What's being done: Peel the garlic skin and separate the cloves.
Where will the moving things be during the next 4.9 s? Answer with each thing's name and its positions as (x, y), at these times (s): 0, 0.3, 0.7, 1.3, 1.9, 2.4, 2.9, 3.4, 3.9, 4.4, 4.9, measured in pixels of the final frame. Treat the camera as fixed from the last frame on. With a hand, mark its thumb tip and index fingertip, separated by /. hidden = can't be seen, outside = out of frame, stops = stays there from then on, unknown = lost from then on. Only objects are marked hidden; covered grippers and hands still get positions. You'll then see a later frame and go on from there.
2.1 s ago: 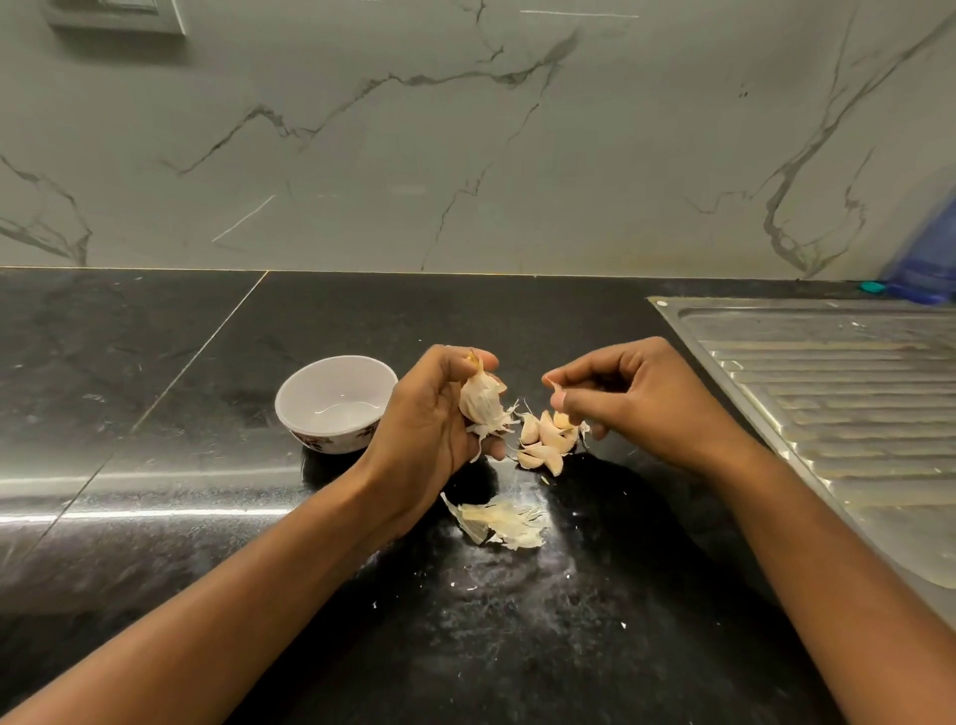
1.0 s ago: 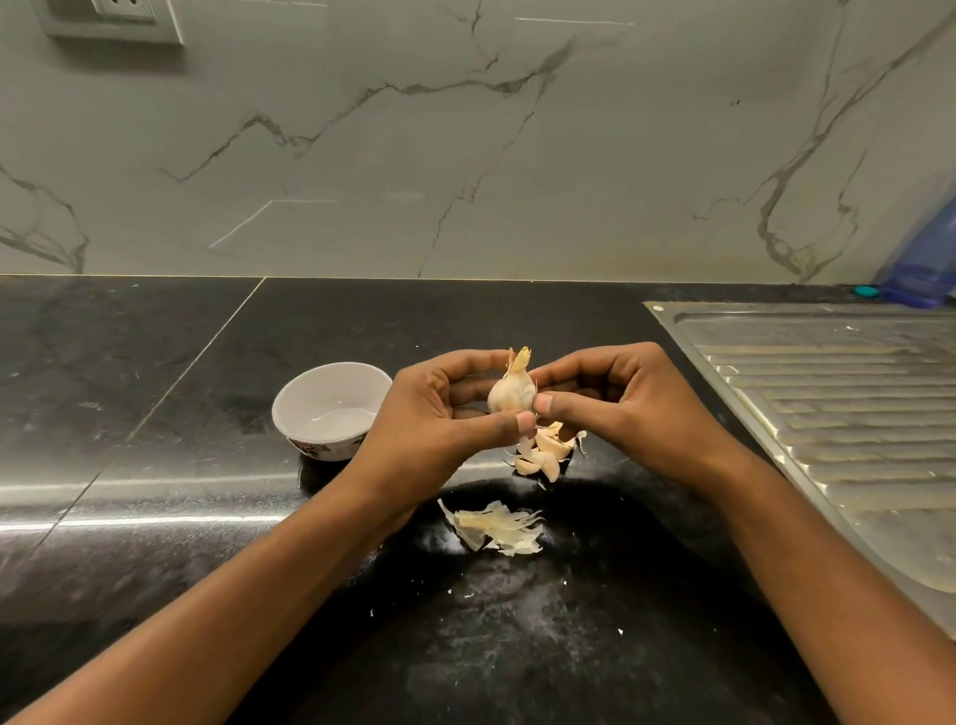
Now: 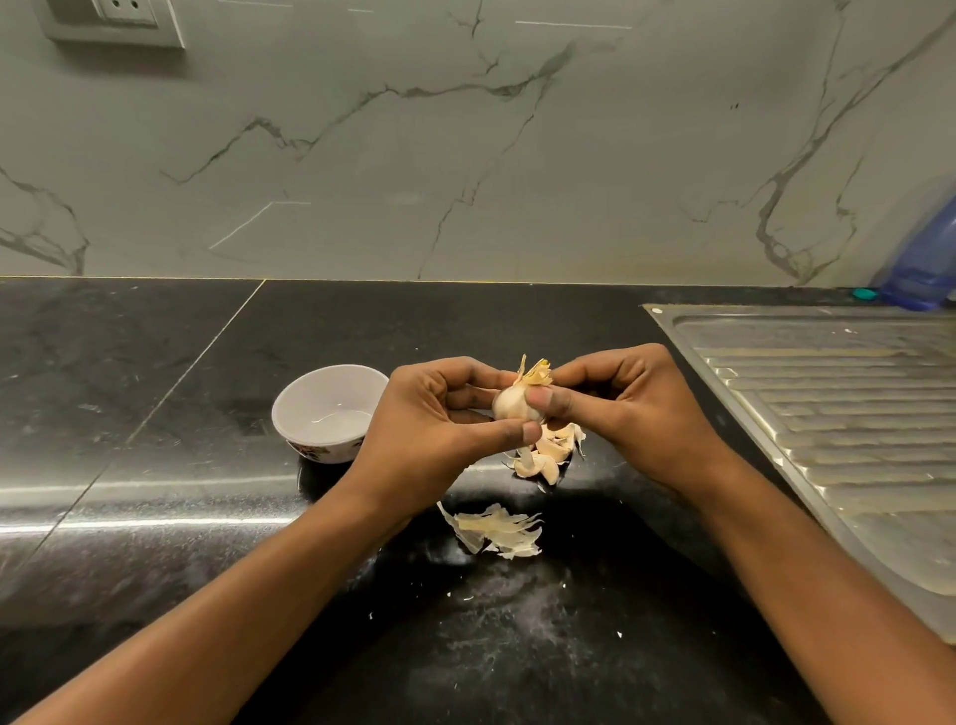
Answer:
garlic bulb: (518, 398) (512, 387) (515, 382) (505, 378) (510, 386) (500, 372) (484, 361) (468, 384) (463, 398) (455, 396) (461, 402)
small garlic clove: hidden hidden hidden hidden hidden (541, 374) (528, 389) (526, 375) (521, 399) (554, 374) hidden
left hand: (532, 438)/(518, 392) (528, 421)/(509, 385) (516, 402)/(508, 376) (511, 412)/(501, 373) (518, 414)/(506, 383) (504, 394)/(502, 361) (497, 386)/(497, 347) (508, 404)/(511, 387) (514, 406)/(514, 403) (505, 401)/(504, 394) (509, 410)/(513, 401)
right hand: (540, 397)/(533, 385) (534, 380)/(527, 369) (545, 371)/(529, 360) (550, 378)/(538, 366) (540, 377)/(519, 377) (555, 369)/(539, 356) (546, 389)/(541, 372) (549, 390)/(535, 351) (537, 417)/(528, 388) (558, 390)/(555, 361) (556, 376)/(549, 382)

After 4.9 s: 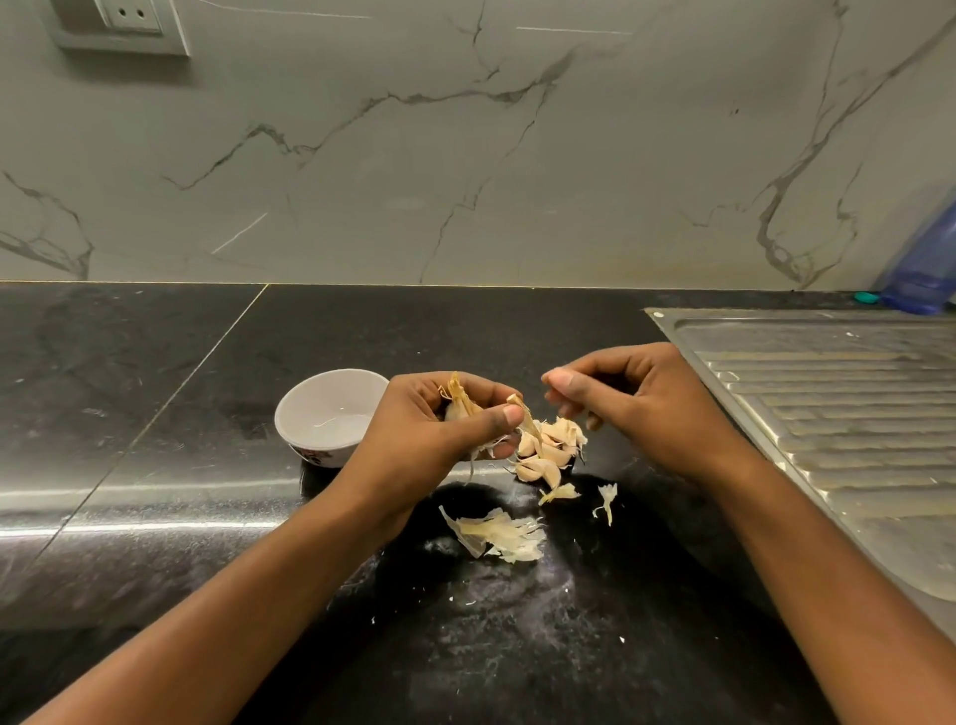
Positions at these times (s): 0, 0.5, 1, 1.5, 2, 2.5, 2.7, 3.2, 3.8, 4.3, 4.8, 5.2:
garlic bulb: (463, 407) (460, 403) (467, 390) (475, 379) (490, 383) (494, 393) (497, 396) (511, 401) (515, 396) (504, 388) (518, 405) (513, 404)
narrow garlic skin scrap: (608, 498) (608, 498) (608, 498) (608, 498) (551, 529) (546, 559) (553, 570) stops
small garlic skin scrap: (562, 492) (562, 492) (562, 492) (562, 492) (562, 492) (522, 517) (525, 531) stops
left hand: (511, 414)/(515, 405) (504, 418)/(505, 396) (482, 405)/(493, 366) (501, 394)/(498, 358) (512, 404)/(500, 369) (516, 418)/(500, 385) (511, 412)/(505, 390) (511, 413)/(524, 391) (520, 425)/(522, 388) (501, 405)/(508, 375) (511, 422)/(521, 397) (523, 438)/(519, 405)
right hand: (558, 381)/(551, 386) (553, 431)/(542, 412) (543, 458)/(534, 442) (571, 442)/(580, 447) (585, 523)/(565, 510) (560, 542)/(536, 529) (556, 507)/(532, 485) (550, 402)/(551, 400) (547, 408)/(531, 386) (574, 386)/(573, 370) (561, 373)/(552, 388) (537, 413)/(526, 402)

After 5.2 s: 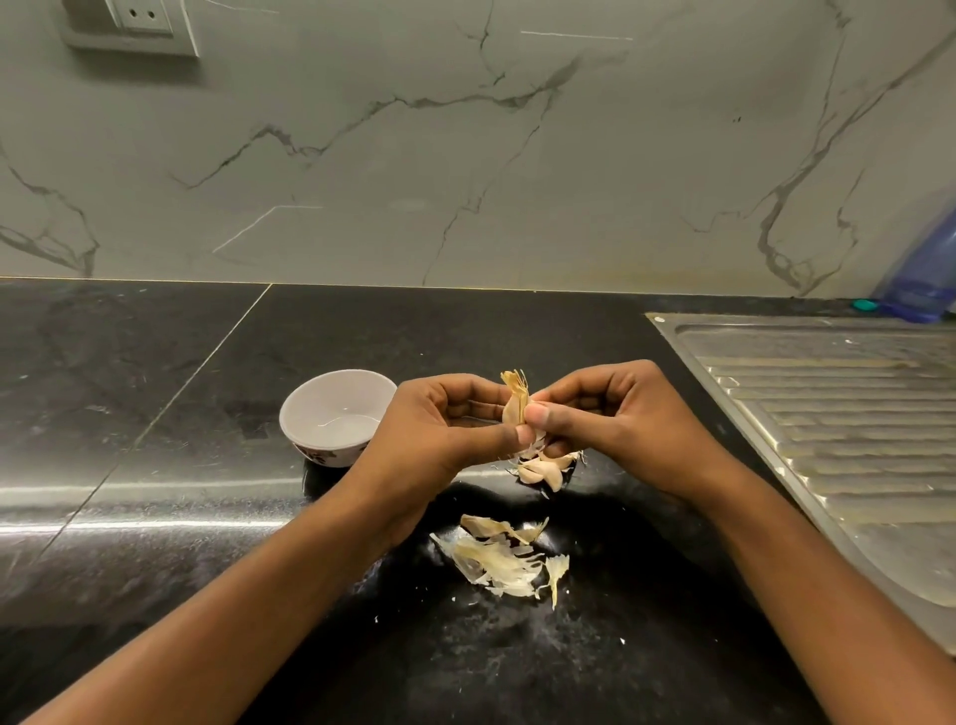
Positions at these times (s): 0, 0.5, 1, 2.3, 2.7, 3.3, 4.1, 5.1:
garlic bulb: (517, 407) (515, 390) (493, 371) (498, 402) (500, 401) (497, 427) (489, 413) (517, 407)
plump garlic clove: hidden hidden (527, 392) (537, 403) (539, 391) (536, 403) (535, 432) hidden
left hand: (526, 440)/(522, 407) (519, 419)/(520, 386) (490, 387)/(499, 363) (529, 426)/(524, 402) (530, 415)/(529, 406) (516, 403)/(531, 424) (491, 397)/(512, 399) (513, 407)/(524, 396)
right hand: (541, 415)/(529, 405) (548, 393)/(532, 384) (542, 401)/(533, 382) (551, 416)/(532, 393) (548, 412)/(534, 391) (564, 390)/(545, 393) (550, 409)/(553, 418) (539, 417)/(529, 404)

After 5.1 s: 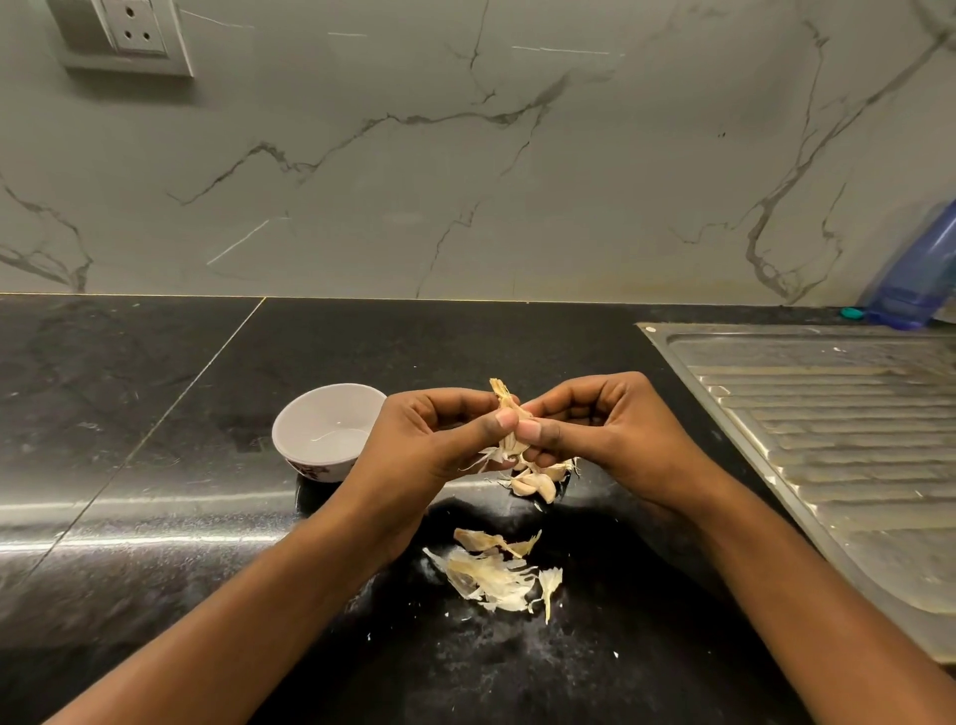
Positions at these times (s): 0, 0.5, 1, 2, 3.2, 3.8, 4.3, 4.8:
garlic bulb: (509, 420) (506, 409) (488, 392) (506, 421) (493, 399) (510, 416) (518, 412) (495, 408)
slender garlic clove: hidden hidden hidden hidden (572, 408) (598, 502) stops
left hand: (505, 421)/(516, 409) (494, 412)/(510, 400) (475, 394)/(491, 390) (497, 418)/(510, 404) (472, 400)/(484, 388) (491, 413)/(501, 407) (515, 423)/(517, 413) (489, 415)/(501, 406)
right hand: (530, 430)/(521, 416) (536, 414)/(525, 397) (543, 402)/(528, 387) (553, 404)/(546, 397) (557, 409)/(551, 379) (549, 401)/(538, 398) (532, 438)/(523, 425) (539, 426)/(524, 403)

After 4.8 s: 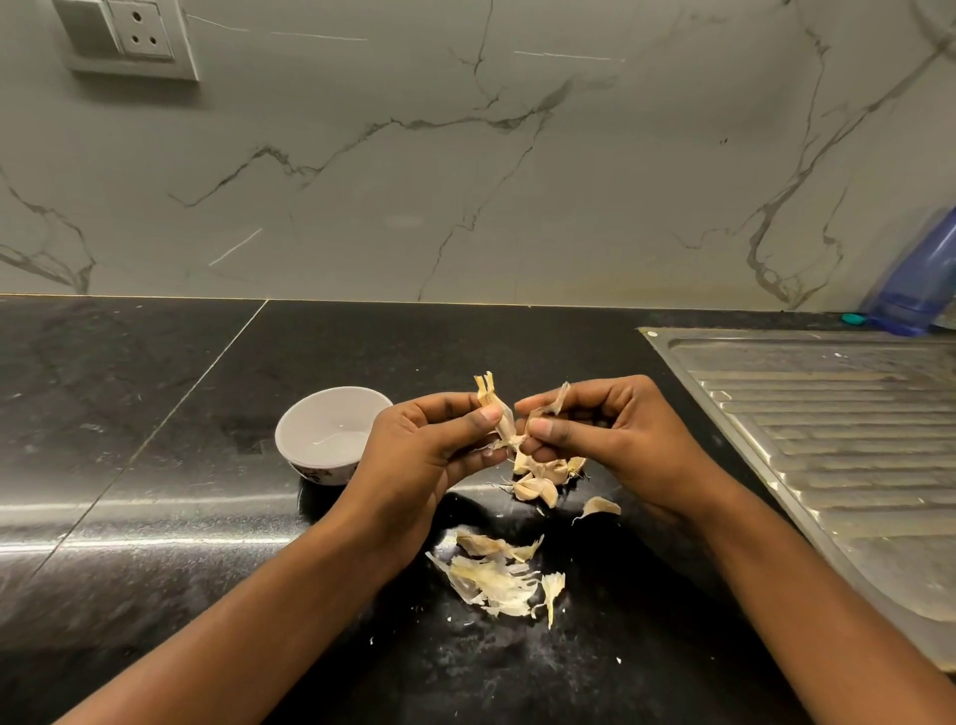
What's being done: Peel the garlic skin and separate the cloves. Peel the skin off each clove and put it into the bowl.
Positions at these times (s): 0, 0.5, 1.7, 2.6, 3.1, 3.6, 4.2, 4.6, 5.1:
garlic bulb: (497, 413) (499, 415) (507, 407) (491, 396) (499, 482) (510, 548) (480, 569) stops
slender garlic clove: (600, 505) (600, 505) (600, 505) (600, 505) (600, 505) (600, 505) (594, 507) (596, 510) (546, 470)
thin garlic clove: hidden hidden hidden (590, 372) (562, 438) hidden hidden hidden hidden
left hand: (492, 419)/(503, 410) (491, 417)/(501, 403) (510, 418)/(499, 410) (492, 406)/(484, 394) (520, 475)/(505, 460) (520, 555)/(524, 535) (524, 517)/(508, 531) (528, 492)/(524, 507) (546, 484)/(543, 487)
right hand: (542, 430)/(526, 407) (555, 449)/(555, 434) (528, 427)/(518, 415) (588, 376)/(584, 349) (562, 444)/(553, 413) (578, 416)/(574, 417) (598, 521)/(609, 504) (596, 517)/(607, 499) (561, 479)/(557, 457)

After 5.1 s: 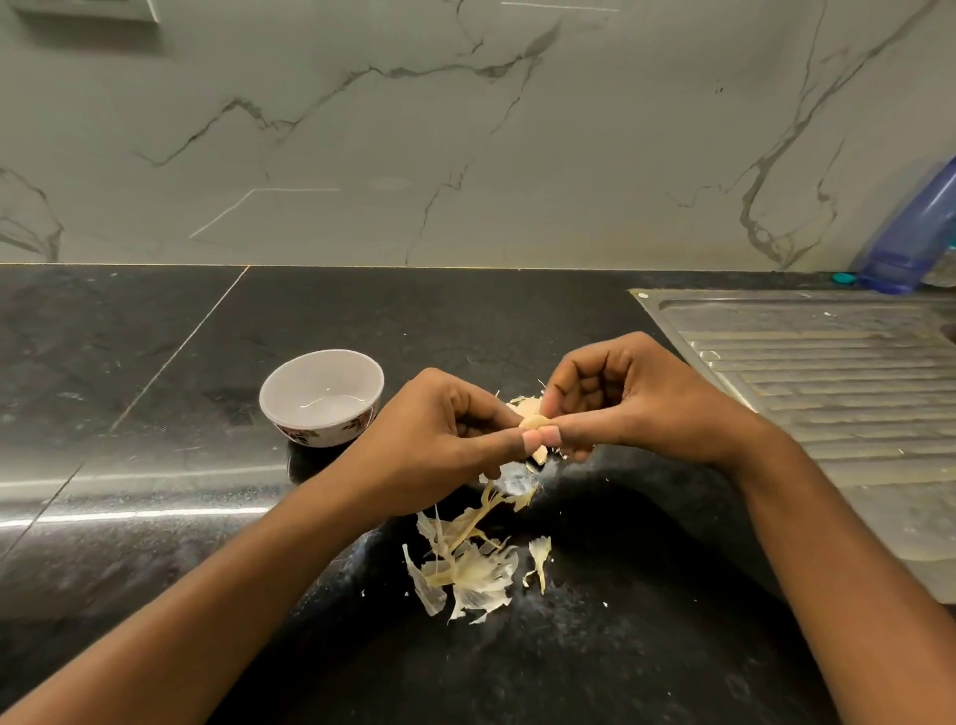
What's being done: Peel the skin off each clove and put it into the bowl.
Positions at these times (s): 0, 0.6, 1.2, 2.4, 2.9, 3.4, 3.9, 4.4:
slender garlic clove: (535, 425) (537, 371) (515, 375) (502, 367) (534, 351) (516, 370) (503, 383) (501, 380)
left hand: (535, 438)/(532, 442) (502, 387)/(517, 415) (493, 383)/(501, 385) (480, 378)/(495, 381) (471, 377)/(493, 393) (489, 387)/(496, 384) (478, 385)/(494, 392) (482, 381)/(499, 388)
right hand: (550, 434)/(545, 413) (549, 377)/(535, 373) (533, 388)/(513, 367) (521, 383)/(502, 359) (550, 353)/(523, 339) (536, 374)/(513, 362) (525, 391)/(506, 369) (518, 390)/(496, 374)

